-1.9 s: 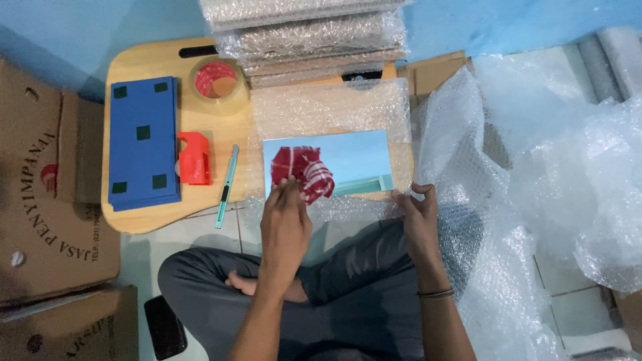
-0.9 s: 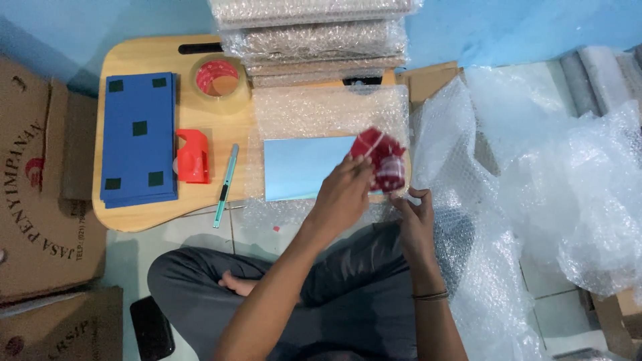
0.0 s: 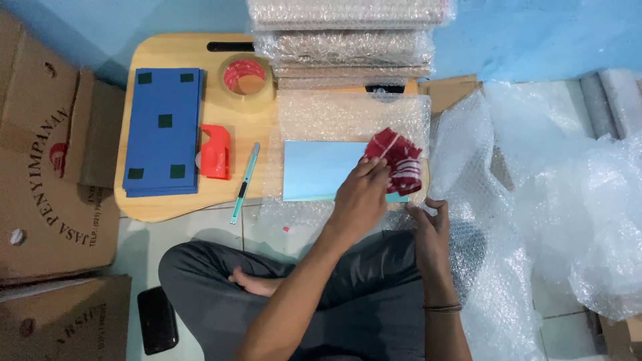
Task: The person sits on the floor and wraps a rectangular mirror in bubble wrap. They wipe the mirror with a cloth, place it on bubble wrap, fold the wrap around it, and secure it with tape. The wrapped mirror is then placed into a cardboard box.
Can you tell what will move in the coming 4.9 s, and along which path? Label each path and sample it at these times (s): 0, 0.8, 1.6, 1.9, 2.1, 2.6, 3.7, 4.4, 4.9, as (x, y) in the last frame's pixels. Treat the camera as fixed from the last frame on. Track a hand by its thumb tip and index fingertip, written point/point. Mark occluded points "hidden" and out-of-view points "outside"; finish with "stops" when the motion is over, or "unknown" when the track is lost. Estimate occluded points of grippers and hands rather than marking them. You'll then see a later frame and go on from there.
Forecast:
red and white striped cloth: (395, 160) (397, 186) (213, 136) (187, 129) (193, 128) stops
rectangular mirror with blue back: (344, 170) (344, 170) (344, 170) (344, 170) (344, 170) (344, 170) (346, 169) (346, 166) (365, 143)
left hand: (383, 182)/(386, 166) (390, 216)/(392, 193) (176, 137)/(181, 136) (160, 125)/(162, 107) (194, 136)/(176, 115) (332, 223)/(334, 205) (317, 212)/(320, 180) (314, 194)/(316, 185) (313, 136)/(315, 137)
right hand: (414, 206)/(425, 206) (417, 211)/(426, 204) (415, 209)/(426, 202) (412, 216)/(430, 202) (387, 225)/(388, 221) (352, 224)/(346, 229) (390, 201)/(392, 171) (396, 199)/(401, 158) (427, 143)/(427, 142)

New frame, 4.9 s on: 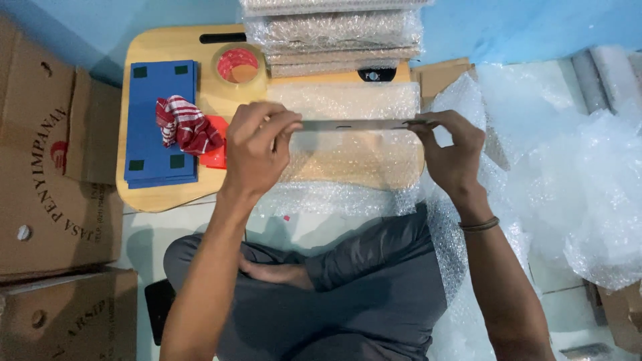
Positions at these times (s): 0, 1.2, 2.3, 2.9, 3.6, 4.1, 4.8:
rectangular mirror with blue back: (353, 125) (337, 164) stops
small bubble wrap sheet: (343, 145) (343, 145) (345, 124) (340, 119) (331, 123) (328, 128) (332, 116)
left hand: (299, 119)/(302, 121) (299, 134)/(299, 133) (294, 118)/(296, 120) (314, 126)/(308, 95) (315, 132)/(291, 95) (318, 201)/(312, 131) (316, 196)/(317, 138)
right hand: (414, 122)/(414, 120) (392, 153)/(399, 151) (402, 128)/(395, 119) (362, 117)/(369, 111) (351, 113)/(337, 109) (335, 112)/(328, 113) (370, 63)/(368, 45)

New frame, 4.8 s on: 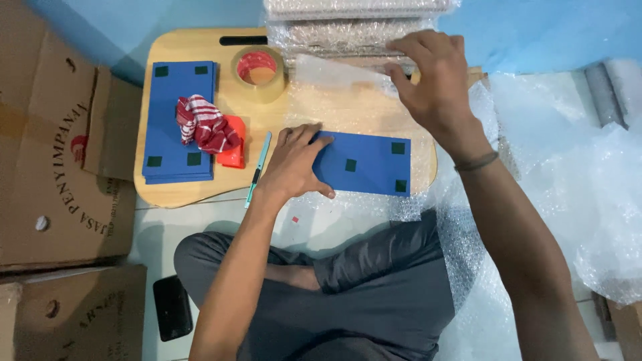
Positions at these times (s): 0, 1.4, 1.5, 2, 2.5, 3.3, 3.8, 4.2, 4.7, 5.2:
left hand: (327, 198)/(330, 141) (328, 171)/(329, 172) (329, 170)/(330, 170) (337, 171)/(335, 166) (351, 169)/(355, 168) (351, 171)/(355, 167) (350, 169)/(357, 164) (354, 175)/(349, 166) (343, 168)/(342, 166) (350, 188)/(362, 170)
right hand: (388, 69)/(387, 51) (366, 174)/(366, 168) (366, 171)/(367, 164) (365, 173)/(366, 156) (369, 174)/(370, 154) (369, 173)/(371, 154) (369, 171)/(371, 154) (369, 173)/(371, 155) (393, 162)/(395, 158) (371, 201)/(379, 178)

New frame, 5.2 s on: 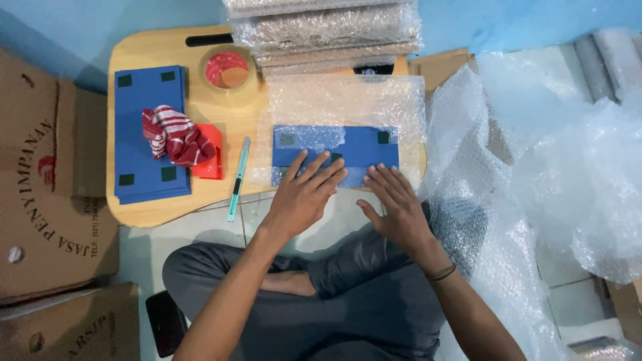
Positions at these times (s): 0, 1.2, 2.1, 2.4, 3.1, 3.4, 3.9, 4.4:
rectangular mirror with blue back: (336, 156) (343, 157) (343, 157) (343, 157) (343, 161) (346, 185) (353, 148) (352, 162)
small bubble wrap sheet: (344, 121) (346, 122) (350, 114) (355, 108) (344, 112) (346, 120) (354, 120) (353, 138)
left hand: (336, 189)/(348, 169) (307, 186)/(304, 158) (274, 68)/(275, 65) (288, 53)/(280, 21) (304, 189)/(321, 179) (302, 202)/(315, 193) (294, 149)/(317, 120) (313, 135)/(324, 131)
right hand: (360, 200)/(365, 177) (392, 180)/(404, 153) (383, 148)/(398, 111) (381, 152)/(390, 95) (377, 196)/(368, 180) (395, 205)/(383, 195) (406, 135)/(395, 131) (395, 139)/(394, 128)

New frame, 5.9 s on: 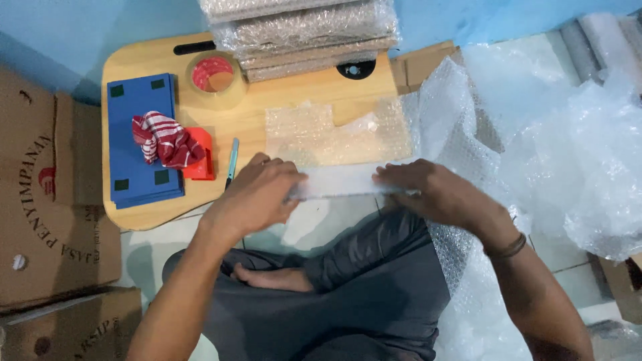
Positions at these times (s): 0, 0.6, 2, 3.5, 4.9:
rectangular mirror with blue back: (339, 180) (335, 144) (348, 109) (322, 152) (322, 153)
small bubble wrap sheet: (341, 152) (335, 142) (348, 110) (322, 152) (322, 153)
left hand: (294, 200)/(301, 187) (298, 138)/(302, 114) (292, 131)/(295, 110) (331, 171)/(318, 138) (345, 153)/(346, 138)
right hand: (393, 196)/(376, 180) (370, 131)/(378, 108) (394, 108)/(403, 88) (362, 130)/(359, 135) (362, 133)/(367, 139)

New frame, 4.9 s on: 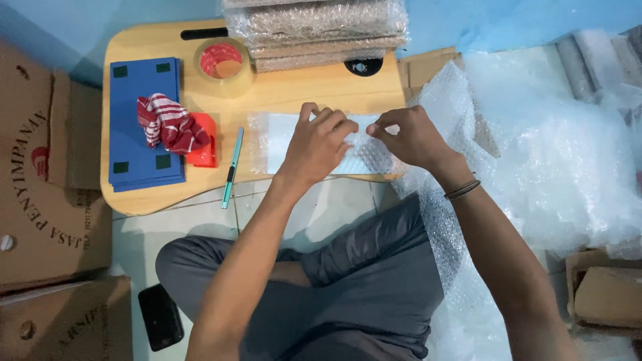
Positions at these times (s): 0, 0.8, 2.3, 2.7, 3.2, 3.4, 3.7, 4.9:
rectangular mirror with blue back: (330, 144) (330, 141) (328, 145) (326, 148) (327, 148) (326, 149) (327, 149) (308, 155)
small bubble wrap sheet: (330, 144) (330, 141) (330, 145) (328, 148) (330, 148) (329, 149) (330, 149) (312, 154)
left hand: (353, 145)/(355, 130) (343, 169)/(344, 166) (339, 170)/(346, 167) (339, 171)/(347, 167) (310, 176)/(316, 171) (304, 176)/(315, 172) (304, 177)/(313, 169) (212, 158)/(175, 140)
right hand: (371, 125)/(375, 132) (356, 183)/(359, 161) (353, 175)/(357, 174) (353, 173)/(357, 174) (350, 180)/(357, 176) (357, 181)/(359, 175) (358, 192)/(359, 184) (282, 215)/(278, 207)

